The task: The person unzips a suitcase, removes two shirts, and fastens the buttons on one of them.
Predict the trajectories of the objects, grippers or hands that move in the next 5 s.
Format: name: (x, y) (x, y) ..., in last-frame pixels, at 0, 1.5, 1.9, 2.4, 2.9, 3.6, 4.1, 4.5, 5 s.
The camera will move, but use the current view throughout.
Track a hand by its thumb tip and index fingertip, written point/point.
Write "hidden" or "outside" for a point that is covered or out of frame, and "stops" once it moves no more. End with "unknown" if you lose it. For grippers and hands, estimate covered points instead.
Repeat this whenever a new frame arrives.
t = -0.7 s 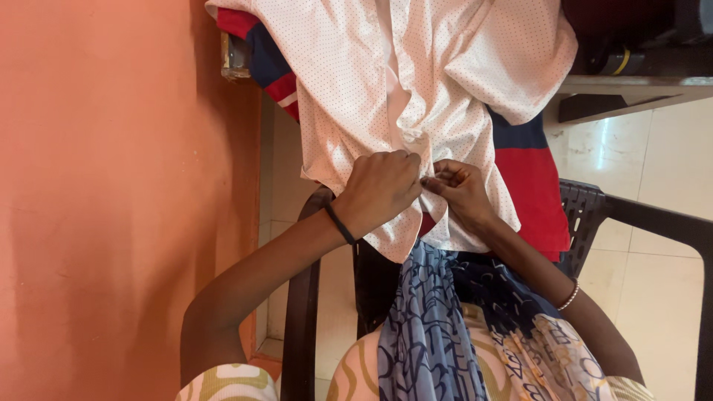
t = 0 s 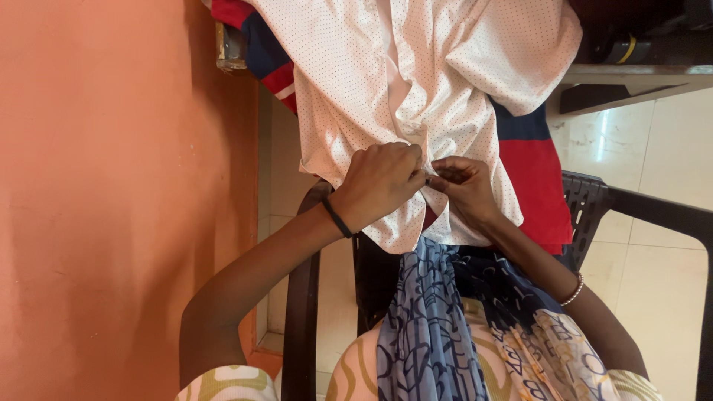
left hand: (422, 174)/(406, 172) (427, 183)/(426, 169) (435, 185)/(427, 178) (428, 183)/(433, 173) (436, 192)/(433, 175) (437, 187)/(438, 178) (435, 182)/(439, 176) (437, 185)/(436, 180) (417, 179)/(403, 152)
right hand: (431, 180)/(429, 170) (438, 178)/(447, 178) (447, 171)/(451, 172) (441, 181)/(451, 185) (442, 177)/(451, 183) (442, 181)/(450, 170) (439, 177)/(450, 167) (438, 183)/(447, 169) (431, 198)/(438, 196)

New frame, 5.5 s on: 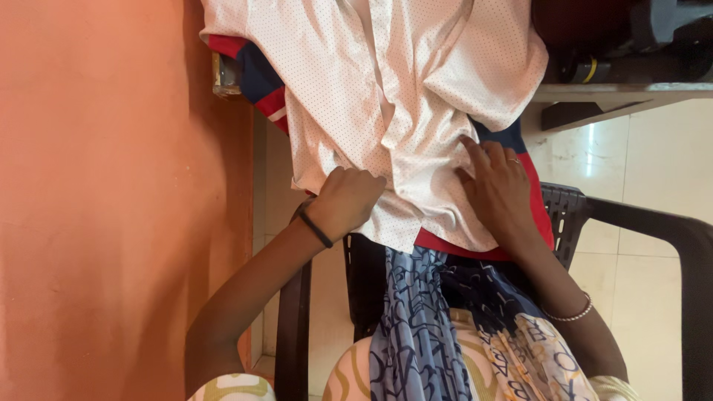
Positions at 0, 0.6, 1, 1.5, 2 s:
white dotted button-up shirt: (394, 105) (389, 126) (395, 122) (394, 125) (393, 114)
left hand: (367, 194)/(375, 189) (358, 246)/(354, 235) (372, 190)/(368, 184) (385, 177)/(379, 179) (381, 167)/(375, 159)
right hand: (455, 169)/(465, 134) (485, 202)/(484, 188) (394, 176)/(400, 160) (418, 170)/(415, 153) (413, 163)/(408, 153)

